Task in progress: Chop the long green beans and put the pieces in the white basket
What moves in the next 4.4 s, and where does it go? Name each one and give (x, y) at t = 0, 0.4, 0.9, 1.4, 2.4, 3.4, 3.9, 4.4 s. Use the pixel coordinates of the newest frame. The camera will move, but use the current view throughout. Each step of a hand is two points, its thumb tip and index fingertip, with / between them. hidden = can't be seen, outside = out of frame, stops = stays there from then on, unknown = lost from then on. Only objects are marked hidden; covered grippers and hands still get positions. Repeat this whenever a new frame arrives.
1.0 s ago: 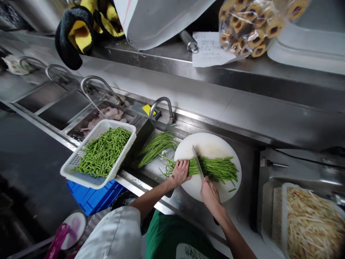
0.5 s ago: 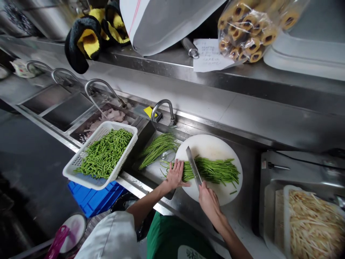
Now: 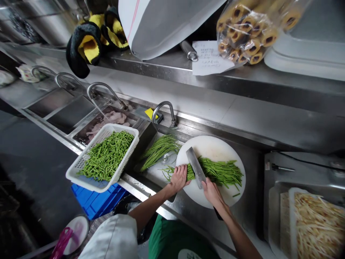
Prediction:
steel cleaver with black handle: (197, 170) (199, 172) (192, 169) (192, 172) (195, 174) (193, 175) (193, 174) (220, 180)
left hand: (192, 178)/(187, 165) (193, 180)/(183, 160) (190, 179)/(187, 166) (191, 184)/(181, 166) (191, 185)/(188, 173) (182, 179)/(183, 175) (188, 183)/(190, 178) (190, 171)/(192, 170)
right hand: (204, 182)/(203, 183) (207, 189)/(207, 191) (200, 186)/(199, 185) (202, 190)/(203, 189) (205, 191)/(205, 191) (202, 191)/(203, 192) (200, 187)/(201, 188) (225, 198)/(225, 202)

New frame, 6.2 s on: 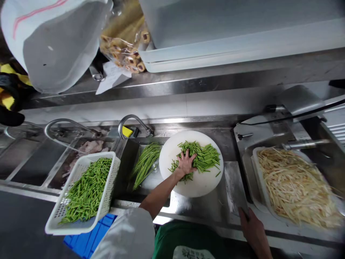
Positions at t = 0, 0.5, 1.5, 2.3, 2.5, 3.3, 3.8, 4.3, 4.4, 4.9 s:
steel cleaver with black handle: (236, 190) (233, 168) (222, 159) (225, 162) (227, 164) (215, 166) (219, 175) (172, 170) (148, 178) (88, 180)
left hand: (197, 171)/(196, 155) (191, 159)/(193, 152) unknown
right hand: (240, 211)/(240, 213) (238, 184)/(239, 188) (228, 177)/(230, 179) (231, 177)/(233, 180) (232, 177)/(234, 181) (212, 172)/(216, 179) (211, 177)/(215, 183) (165, 177)/(174, 180) (140, 182)/(152, 183) (89, 190)/(97, 189)

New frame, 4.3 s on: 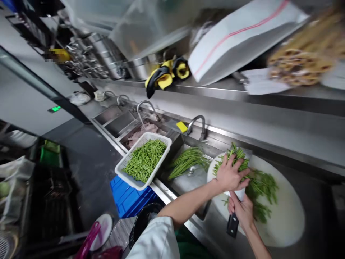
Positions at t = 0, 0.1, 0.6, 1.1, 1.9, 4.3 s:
steel cleaver with black handle: (239, 189) (210, 181) (156, 152) (282, 233) (313, 235) (306, 254)
bunch of long green beans: (258, 189) (258, 189) (258, 189) (258, 189) (243, 197) (234, 189)
left hand: (249, 182)/(250, 170) (219, 169)/(220, 159) (138, 157)/(140, 156) (198, 160)/(202, 160) (271, 208)/(276, 201) (220, 176)/(223, 179)
right hand: (230, 191)/(235, 200) (204, 180)/(210, 187) (155, 160)/(159, 163) (263, 238)/outside (312, 252)/outside outside

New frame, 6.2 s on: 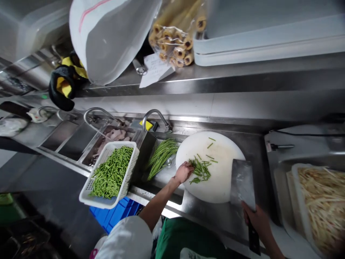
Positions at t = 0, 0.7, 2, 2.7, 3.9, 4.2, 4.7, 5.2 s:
bunch of long green beans: (201, 169) (204, 167) stops
left hand: (193, 171)/(195, 173) (193, 182)/(194, 183) (219, 175)/(221, 158) (212, 151)/(212, 155) (164, 165)/(166, 165) (203, 166)/(202, 162) (198, 158)/(200, 158) (201, 149)/(203, 149)

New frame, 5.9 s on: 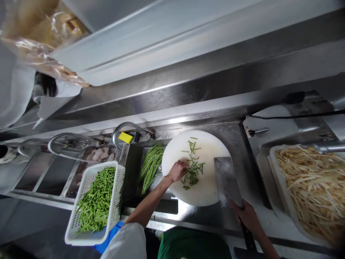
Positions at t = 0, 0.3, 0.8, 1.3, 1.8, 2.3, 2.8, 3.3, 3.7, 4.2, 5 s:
left hand: (186, 172)/(188, 171) (185, 171)/(187, 171) (192, 167)/(192, 167) (195, 170)/(194, 170) (190, 175)/(192, 176) (192, 179)/(193, 178) (190, 179)/(193, 180) (196, 165)/(195, 162) (190, 169)/(191, 170) (197, 168)/(199, 170) (182, 168)/(184, 168)

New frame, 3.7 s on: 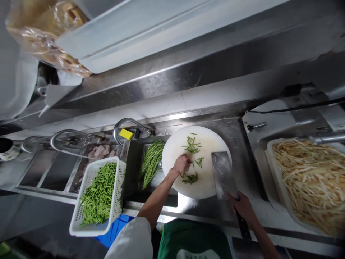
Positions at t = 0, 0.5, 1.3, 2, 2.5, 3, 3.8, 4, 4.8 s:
steel cleaver with black handle: (225, 178) (224, 178) (224, 178) (224, 178) (224, 178) (225, 179) (228, 194) stops
left hand: (189, 163)/(190, 164) (196, 162)/(198, 164) (181, 162)/(183, 162) (181, 170)/(182, 172) (197, 161)/(197, 162) (181, 157)/(182, 153) (192, 176)/(197, 176) (192, 176)/(193, 177) (190, 177)/(190, 179)
right hand: (227, 194)/(232, 202) (226, 193)/(232, 202) (226, 194)/(232, 202) (226, 193)/(232, 201) (226, 195)/(232, 203) (226, 194)/(233, 203) (230, 211)/(235, 218) (230, 211)/(238, 223) (230, 210)/(238, 219)

